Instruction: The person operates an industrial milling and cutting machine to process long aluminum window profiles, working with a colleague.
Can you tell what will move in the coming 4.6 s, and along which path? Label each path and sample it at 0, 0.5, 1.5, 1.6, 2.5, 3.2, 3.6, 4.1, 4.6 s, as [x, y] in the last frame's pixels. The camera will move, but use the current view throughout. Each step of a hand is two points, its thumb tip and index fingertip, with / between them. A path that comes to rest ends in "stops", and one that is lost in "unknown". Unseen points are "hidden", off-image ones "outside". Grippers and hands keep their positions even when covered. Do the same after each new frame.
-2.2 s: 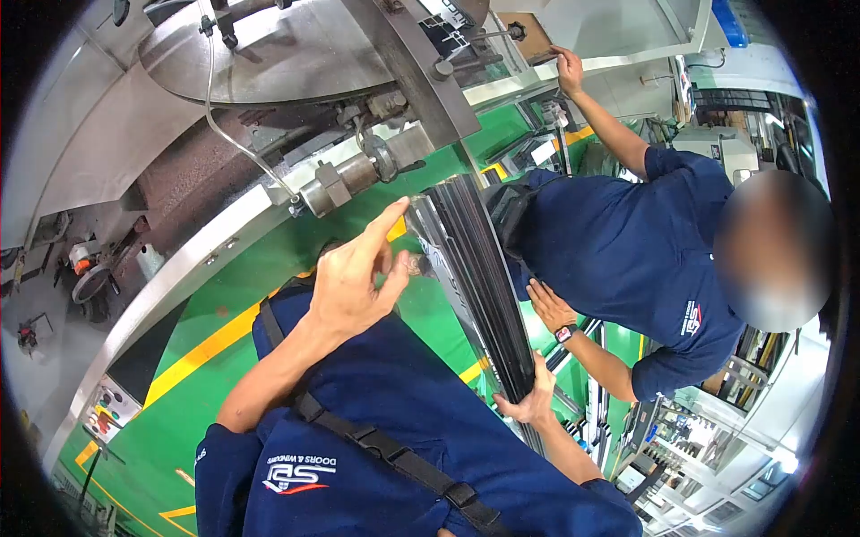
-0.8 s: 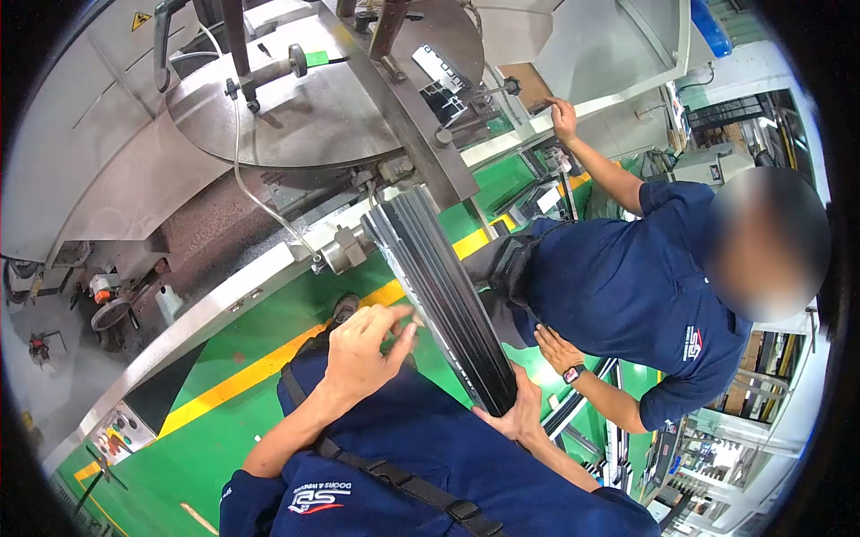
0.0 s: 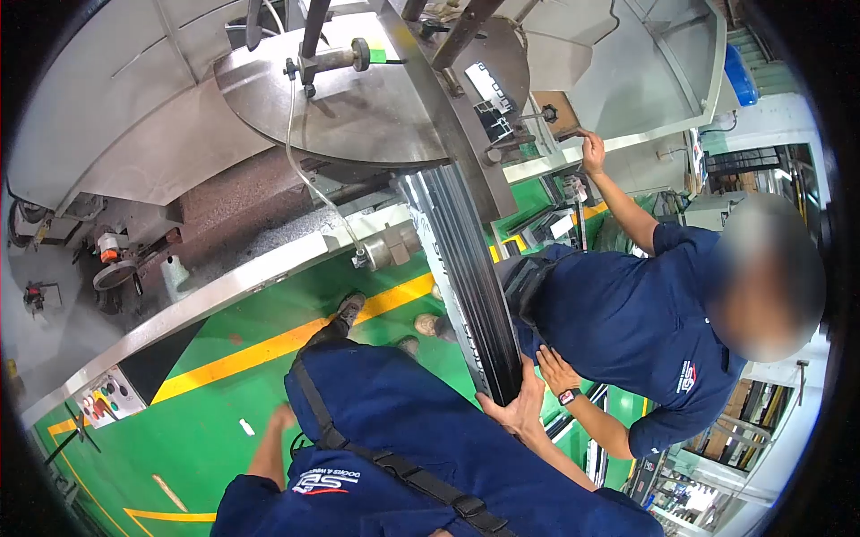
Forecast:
long black aluminum window profile: [470, 295] [473, 291] [469, 297] [470, 300] [494, 336] [485, 325] [490, 328] [486, 325] [483, 322]
short aluminum profile offcut: [494, 122] [494, 122] [494, 122] [494, 122] [522, 126] [465, 162] [453, 168] [442, 160] [444, 158]
left hand: [299, 408]/[288, 397] [340, 428]/[332, 419] [406, 229]/[408, 198] [410, 238]/[414, 208] [527, 133]/[514, 93] [487, 194]/[425, 139] [462, 196]/[435, 161] [430, 166]/[423, 153] [434, 158]/[413, 147]
right hand: [478, 395]/[514, 351] [478, 393]/[517, 350] [491, 387]/[517, 353] stops

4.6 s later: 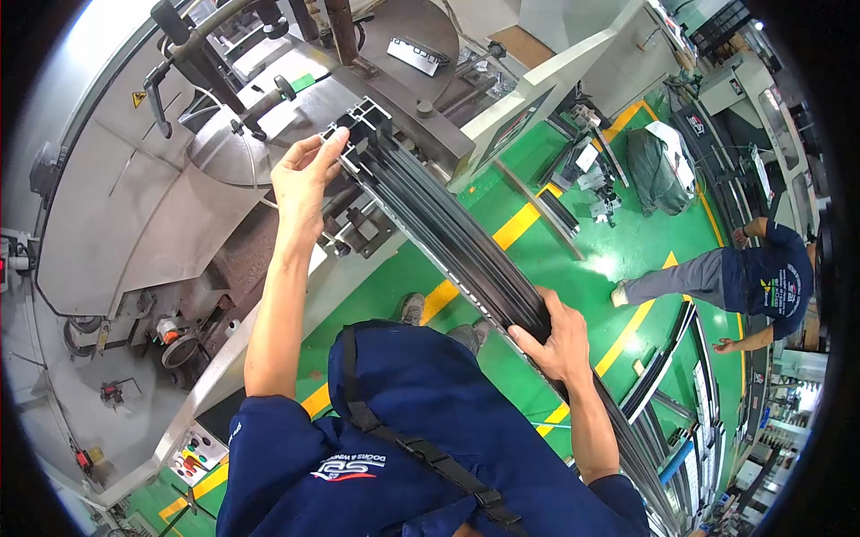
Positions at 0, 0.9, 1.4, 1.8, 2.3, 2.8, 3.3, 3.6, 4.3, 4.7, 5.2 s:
long black aluminum window profile: [477, 266] [471, 265] [464, 252] [465, 251] [463, 259] [446, 264] [434, 284] [430, 288] [432, 287] [453, 263] [460, 250]
short aluminum profile offcut: [357, 132] [358, 132] [358, 133] [359, 133] [357, 135] [354, 152] [341, 171] [325, 185] [339, 175] [360, 144] [361, 136]
left hand: [340, 135]/[331, 137] [337, 137]/[334, 141] [310, 139]/[330, 142] [312, 141]/[330, 144] [329, 149]/[329, 147] [322, 156]/[324, 150] [324, 160]/[318, 153] [316, 160]/[303, 163] [323, 162]/[314, 155] [338, 152]/[331, 136] [337, 152]/[331, 139]

